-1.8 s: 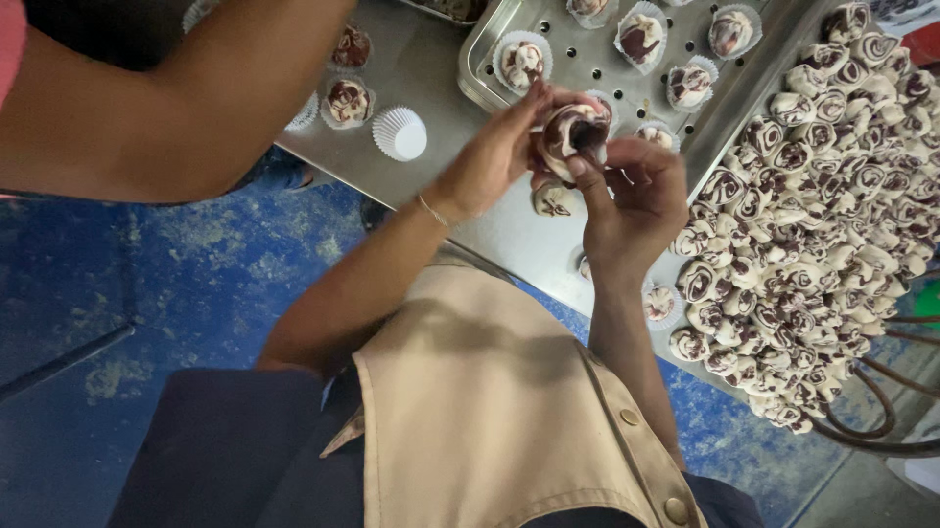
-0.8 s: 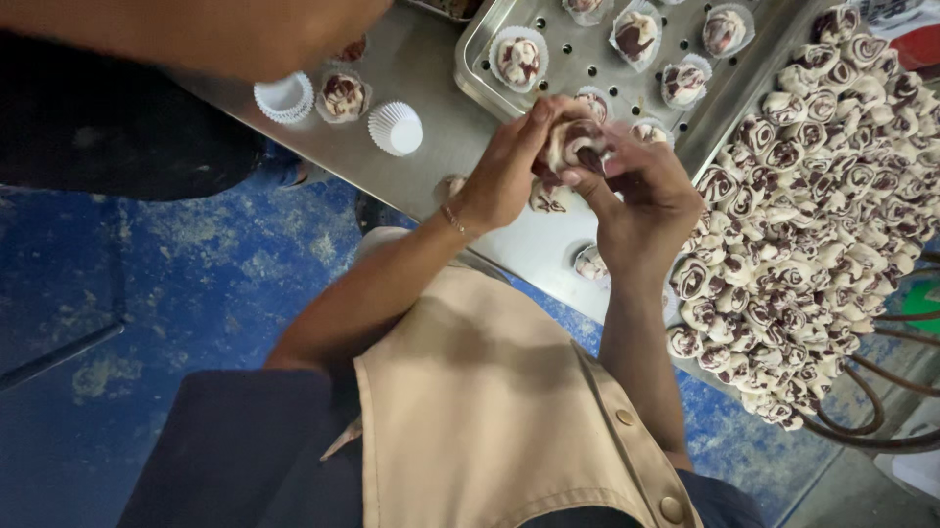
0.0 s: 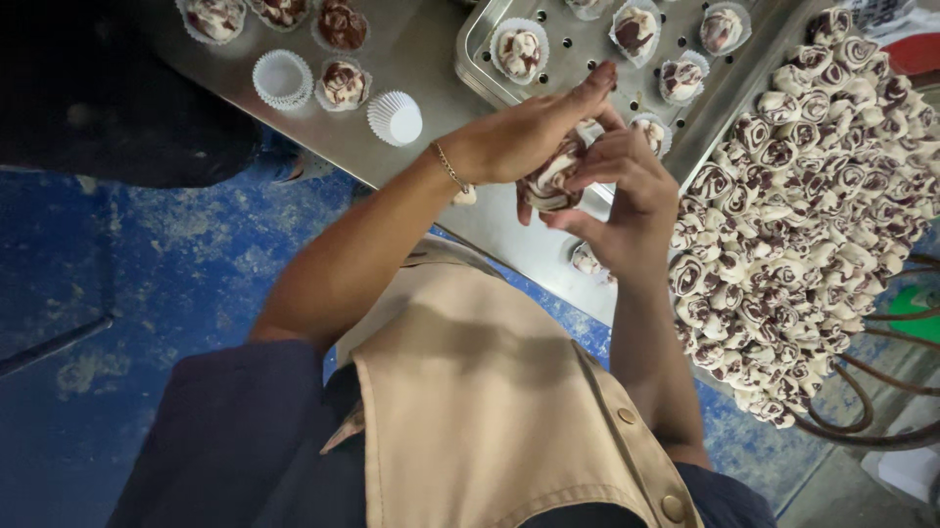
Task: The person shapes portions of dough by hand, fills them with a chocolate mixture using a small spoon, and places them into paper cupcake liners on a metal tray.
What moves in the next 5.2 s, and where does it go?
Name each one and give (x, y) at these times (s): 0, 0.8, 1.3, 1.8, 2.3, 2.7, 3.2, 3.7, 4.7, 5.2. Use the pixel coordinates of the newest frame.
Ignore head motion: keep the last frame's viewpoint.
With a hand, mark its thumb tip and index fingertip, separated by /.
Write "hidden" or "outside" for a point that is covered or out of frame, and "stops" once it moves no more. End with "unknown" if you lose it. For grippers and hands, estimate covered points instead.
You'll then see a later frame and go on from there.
chocolate-filled marbled dough bun: (555, 176) (540, 161) (530, 166) (540, 166) (558, 154) (523, 158) (538, 151) (539, 128) (517, 133) (430, 195)
left hand: (605, 63)/(625, 140) (533, 93)/(593, 96) (557, 55)/(599, 103) (591, 64)/(619, 131) (547, 30)/(602, 101) (532, 38)/(588, 96) (579, 21)/(612, 111) (494, 54)/(568, 131) (490, 52)/(550, 83) (371, 158)/(435, 159)
right hand: (544, 210)/(579, 184) (551, 173)/(579, 131) (546, 154)/(557, 144) (547, 189)/(566, 160) (572, 167)/(599, 147) (529, 184)/(538, 155) (543, 168)/(562, 140) (548, 169)/(562, 133) (488, 200)/(538, 98) (435, 212)/(424, 167)

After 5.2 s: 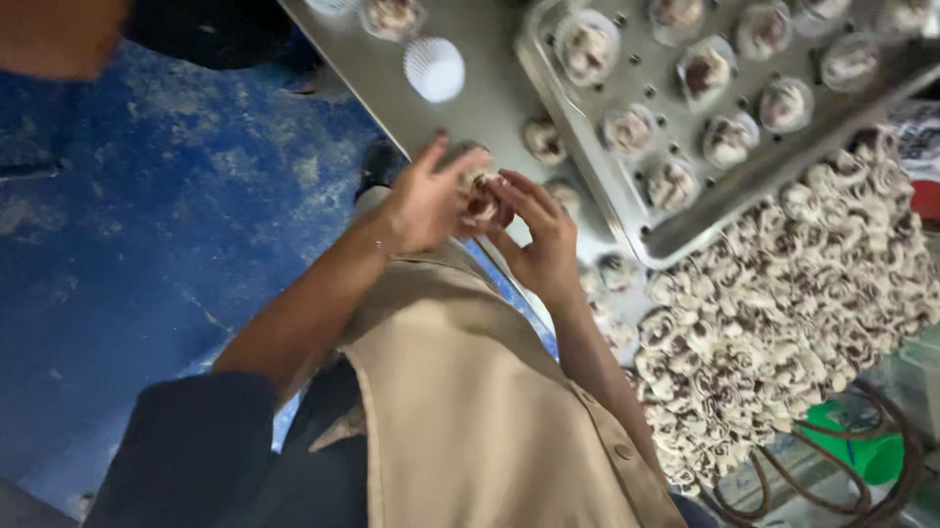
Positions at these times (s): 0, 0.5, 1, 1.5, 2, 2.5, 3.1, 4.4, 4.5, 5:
chocolate-filled marbled dough bun: (480, 198) (511, 146) (512, 153) (525, 136) (544, 164) (552, 159) (546, 171) (457, 42) (468, 66) (501, 169)
stack of white paper liners: (435, 69) (448, 99) (448, 102) (468, 102) (400, 60) (376, 43) (382, 26) (449, 50) stops
single white paper liner: hidden hidden hidden hidden (510, 136) (515, 146) (499, 156) (448, 29) (461, 58) (500, 167)
left hand: (434, 139)/(488, 162) (364, 96)/(399, 96) (409, 107)/(435, 79) (445, 46)/(477, 77) (310, 8)/(370, 23) (280, 1)/(343, 3) (311, 27)/outside (318, 15)/(373, 10) (340, 24)/(380, 8) (453, 46)/(474, 80)
right hand: (485, 219)/(498, 175) (453, 141)/(479, 109) (464, 149)/(496, 125) (466, 138)/(491, 110) (499, 151)/(512, 124) (492, 154)/(499, 123) (485, 154)/(485, 135) (413, 57)/outside (483, 11)/outside (515, 123)/(512, 115)

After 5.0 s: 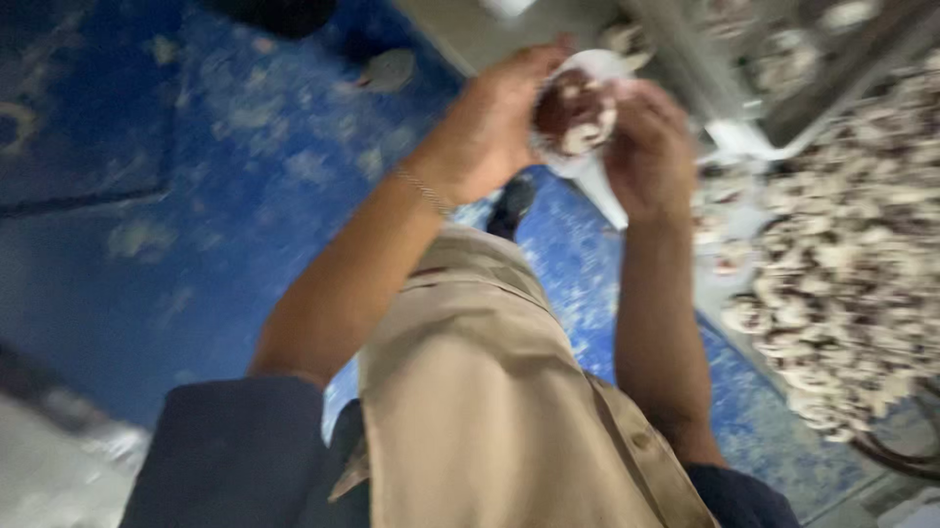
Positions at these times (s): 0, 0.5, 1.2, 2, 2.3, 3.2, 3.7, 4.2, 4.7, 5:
chocolate-filled marbled dough bun: (574, 113) (601, 114) (551, 176) (650, 196) (668, 200) stops
single white paper liner: (577, 114) (604, 124) (560, 176) (653, 199) (672, 205) stops
pale swirled dough portion: (589, 157) (589, 157) (589, 157) (692, 116) (680, 123) (638, 191) (636, 212) (641, 201) (572, 142) (643, 155)
left hand: (560, 39)/(585, 66) (601, 52)/(638, 62) (563, 129)/(603, 128) (684, 130)/(682, 88) (675, 143)/(660, 113) (436, 143)/(451, 143) outside outside outside outside
right hand: (630, 89)/(623, 81) (680, 126)/(710, 82) (608, 203)/(669, 99) (687, 180)/(716, 139) (710, 194)/(740, 173) (630, 180)/(631, 186) (634, 206)/(637, 219) (638, 201)/(642, 218) (577, 140)/(600, 107) (657, 252)/(694, 89)

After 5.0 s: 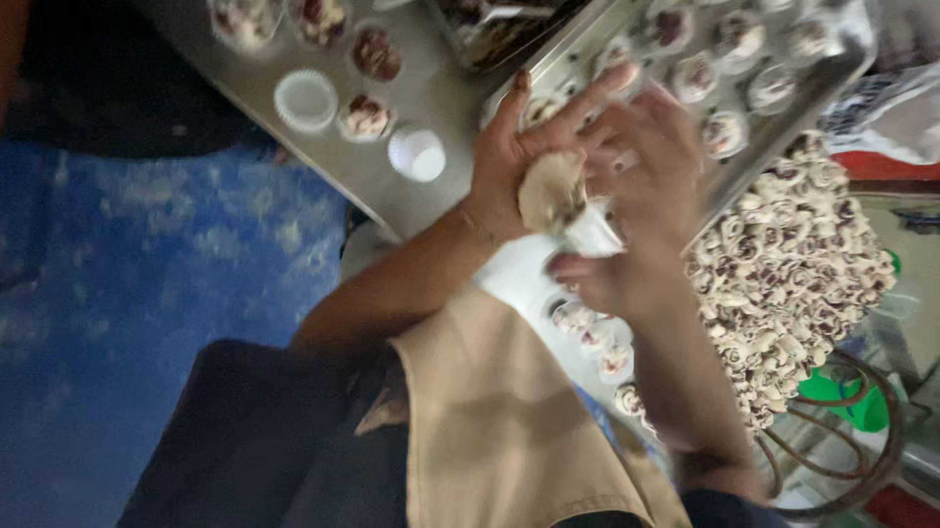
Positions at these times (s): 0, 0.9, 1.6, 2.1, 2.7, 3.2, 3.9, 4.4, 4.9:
pale swirled dough portion: (554, 191) (566, 199) (573, 186) (579, 191) (598, 211) (618, 203) (602, 232) (587, 199) (608, 217)
left hand: (513, 73)/(620, 70) (547, 50)/(665, 94) (548, 76)/(624, 94) (570, 75)/(653, 113) (538, 130)/(621, 104) (578, 143)/(657, 99) (579, 126)/(657, 149) (555, 117)/(625, 111) (621, 183)/(695, 122)
right hand: (560, 247)/(582, 150) (512, 265)/(578, 107) (731, 179)/(715, 38) (662, 234)/(737, 54) (636, 226)/(679, 91) (631, 249)/(742, 142) (660, 240)/(741, 121) (696, 230)/(716, 168) (602, 220)/(599, 192)

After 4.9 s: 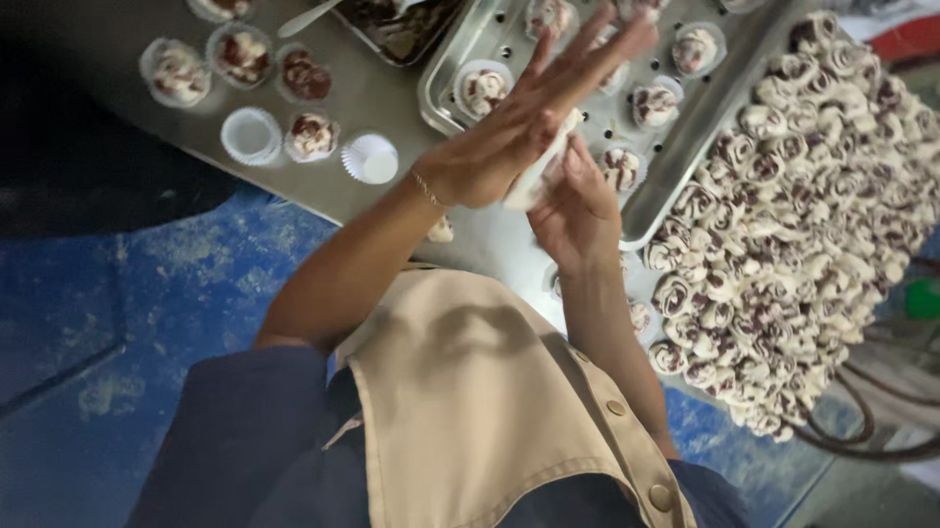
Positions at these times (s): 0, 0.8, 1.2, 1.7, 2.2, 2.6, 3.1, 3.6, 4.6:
pale swirled dough portion: (543, 161) (561, 139) (544, 184) (531, 180) (519, 130) (472, 100) (300, 38) (263, 1) outside
small metal spoon: (310, 16) hidden hidden hidden hidden hidden outside outside outside
left hand: (535, 120)/(617, 25) (481, 62)/(604, 64) (484, 88)/(592, 88) (479, 90)/(582, 106) (449, 88)/(526, 44) (444, 84)/(468, 80) (292, 23)/(297, 9) outside outside
right hand: (563, 165)/(557, 134) (604, 143)/(666, 45) (527, 134)/(508, 37) (466, 182)/(480, 65) (525, 136)/(530, 121) (499, 93)/(497, 84) outside outside outside

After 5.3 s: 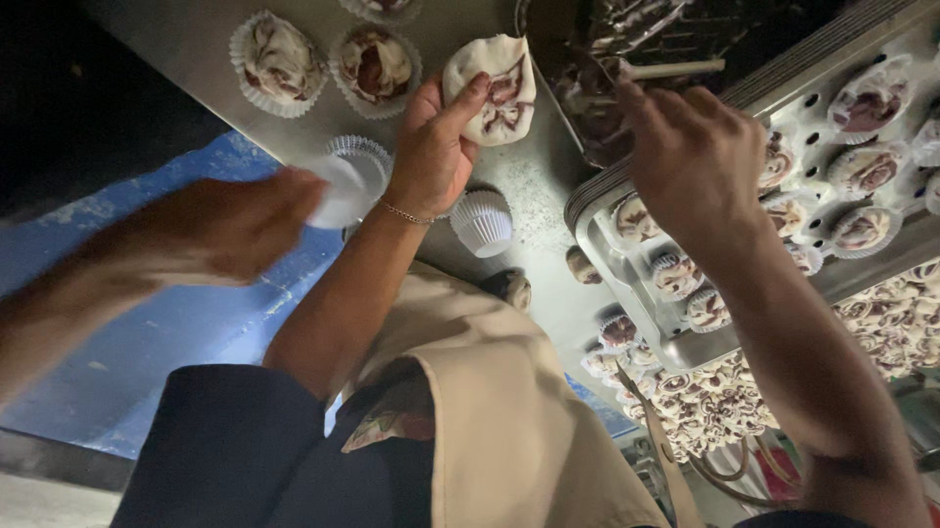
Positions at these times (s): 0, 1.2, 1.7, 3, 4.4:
pale swirled dough portion: (489, 89) (494, 92) (489, 88) (501, 120) (492, 138)
small metal spoon: (604, 81) (617, 102) (608, 99) (580, 151) (641, 105)
left hand: (479, 79)/(496, 59) (478, 82)/(494, 64) (473, 81)/(485, 62) (502, 132)/(503, 87) (493, 137)/(498, 110)
right hand: (642, 100)/(624, 82) (654, 118)/(637, 105) (662, 119)/(630, 118) (630, 200)/(619, 187) (678, 144)/(653, 129)

